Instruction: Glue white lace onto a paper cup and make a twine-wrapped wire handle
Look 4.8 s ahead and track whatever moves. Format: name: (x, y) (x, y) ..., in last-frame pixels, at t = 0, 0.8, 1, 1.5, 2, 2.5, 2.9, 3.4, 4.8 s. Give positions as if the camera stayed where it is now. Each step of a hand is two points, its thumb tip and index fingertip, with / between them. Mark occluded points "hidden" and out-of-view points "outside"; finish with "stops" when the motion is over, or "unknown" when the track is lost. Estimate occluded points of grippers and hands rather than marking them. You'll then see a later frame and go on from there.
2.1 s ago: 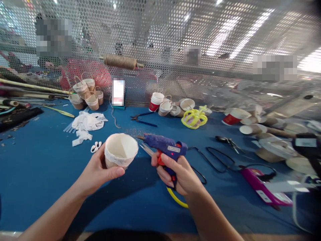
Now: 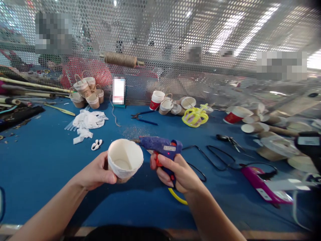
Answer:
paper cup with white lace trim: (125, 160) (125, 161) (125, 159) (125, 159) (124, 151) (125, 153) (126, 154) (126, 153) (123, 148)
blue hot glue gun: (163, 147) (168, 151) (166, 153) (172, 149) (175, 145) (163, 144) (164, 148) (170, 150) (163, 151)
left hand: (117, 180)/(131, 152) (117, 175)/(131, 152) (121, 171)/(130, 149) (120, 173)/(130, 150) (126, 171)/(126, 140) (130, 173)/(126, 143) (129, 175)/(128, 143) (131, 169)/(126, 143) (129, 163)/(120, 140)
right hand: (157, 155)/(153, 167) (157, 158)/(158, 169) (155, 161)/(158, 169) (161, 157)/(162, 165) (167, 151)/(162, 162) (159, 149)/(153, 160) (156, 154)/(152, 164) (157, 155)/(157, 162) (151, 158)/(153, 164)

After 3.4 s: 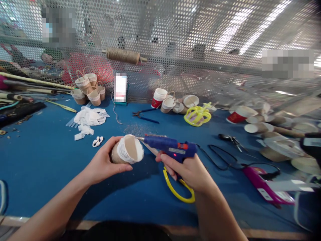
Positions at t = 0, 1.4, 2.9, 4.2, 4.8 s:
paper cup with white lace trim: (127, 150) (124, 145) (125, 144) (126, 146) (124, 144)
blue hot glue gun: (172, 148) (165, 149) (160, 142) (174, 145) (166, 143)
left hand: (132, 166)/(128, 140) (131, 160)/(122, 137) (128, 158)/(122, 134) (130, 159)/(125, 138) (129, 160)/(120, 135)
right hand: (159, 153)/(158, 160) (153, 156)/(154, 162) (157, 146)/(151, 158) (159, 151)/(157, 159) (160, 147)/(154, 160)

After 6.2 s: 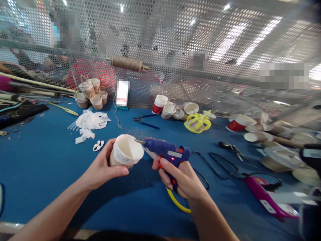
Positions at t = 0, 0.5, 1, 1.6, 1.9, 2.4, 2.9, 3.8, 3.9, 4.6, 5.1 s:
paper cup with white lace trim: (126, 152) (126, 149) (126, 149) (127, 149) (126, 150) (127, 152) (126, 151) (123, 148) (123, 148) (122, 147) (125, 151)
blue hot glue gun: (169, 151) (176, 151) (170, 152) (174, 150) (174, 153) (170, 157) stops
left hand: (130, 171)/(125, 143) (131, 165)/(123, 139) (130, 163)/(125, 139) (129, 162)/(128, 140) (132, 166)/(123, 143) (131, 165)/(121, 143) (131, 164)/(120, 142) (128, 160)/(117, 139) (128, 160)/(116, 139) (127, 158)/(115, 139) (129, 163)/(119, 141)
right hand: (159, 157)/(155, 167) (165, 156)/(160, 166) (158, 157)/(155, 165) (163, 155)/(158, 163) (161, 159)/(158, 160) (155, 160)/(159, 170) (155, 161)/(165, 175) (155, 162)/(163, 173) (156, 162)/(164, 174) (156, 164)/(156, 166) (157, 162)/(163, 171)

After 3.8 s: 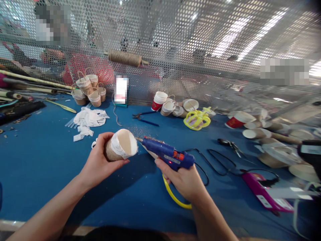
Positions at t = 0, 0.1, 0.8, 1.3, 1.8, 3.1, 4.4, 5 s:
blue hot glue gun: (169, 154) (169, 154) (170, 156) (170, 154) (178, 149) (170, 150) (172, 145) (165, 147)
left hand: (126, 157)/(115, 137) (126, 157)/(114, 137) (125, 156)/(113, 136) (127, 160)/(117, 139) (129, 166)/(121, 140) (127, 166)/(123, 140) (127, 168)/(124, 140) (121, 159)/(124, 136)
right hand: (154, 159)/(162, 170) (154, 159)/(162, 171) (155, 161)/(155, 163) (156, 160)/(161, 168) (165, 155)/(159, 162) (156, 156)/(154, 164) (167, 152)/(160, 163) (159, 153)/(153, 165)

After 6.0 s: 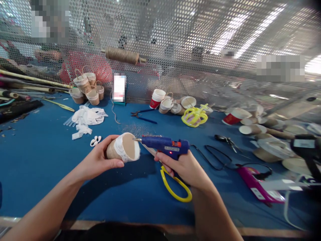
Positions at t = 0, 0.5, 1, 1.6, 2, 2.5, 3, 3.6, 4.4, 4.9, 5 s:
blue hot glue gun: (167, 146) (165, 148) (164, 140) (161, 143) (163, 148) (168, 147) (163, 140) (163, 147) (174, 142) (160, 142) (161, 142)
left hand: (126, 162)/(126, 141) (126, 161)/(124, 140) (127, 159)/(119, 134) (123, 157)/(123, 138) (128, 158)/(122, 135) (127, 162)/(122, 134) (118, 152)/(123, 135) (125, 155)/(121, 136) (125, 158)/(118, 135) (127, 163)/(125, 137) (127, 161)/(124, 137)
right hand: (155, 152)/(157, 160) (155, 156)/(158, 166) (159, 145)/(153, 155) (155, 148)/(149, 159) (150, 154)/(152, 160) (156, 154)/(155, 161) (158, 146)/(153, 158) (151, 153)/(153, 160) (164, 146)/(159, 155) (155, 146)/(150, 159) (155, 147)/(149, 159)

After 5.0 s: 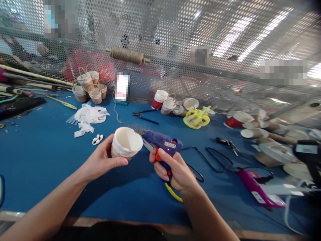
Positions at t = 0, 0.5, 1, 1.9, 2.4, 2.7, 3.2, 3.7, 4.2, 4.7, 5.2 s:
blue hot glue gun: (165, 143) (168, 146) (172, 141) (168, 145) (170, 142) (165, 144) (171, 147) (168, 145) (169, 146) (169, 143) (171, 146)
left hand: (131, 161)/(128, 136) (130, 158)/(125, 136) (130, 160)/(123, 135) (130, 160)/(123, 135) (129, 160)/(124, 133) (128, 158)/(123, 131) (130, 161)/(126, 135) (124, 166)/(130, 142) (123, 165)/(129, 142) (128, 158)/(121, 133) (127, 155)/(119, 132)
right hand: (158, 147)/(152, 159) (156, 152)/(155, 160) (165, 146)/(158, 156) (158, 152)/(155, 161) (163, 148)/(157, 158) (159, 150)/(153, 161) (159, 153)/(156, 160) (163, 152)/(158, 162) (164, 153)/(158, 160) (162, 150)/(157, 156) (159, 152)/(156, 159)

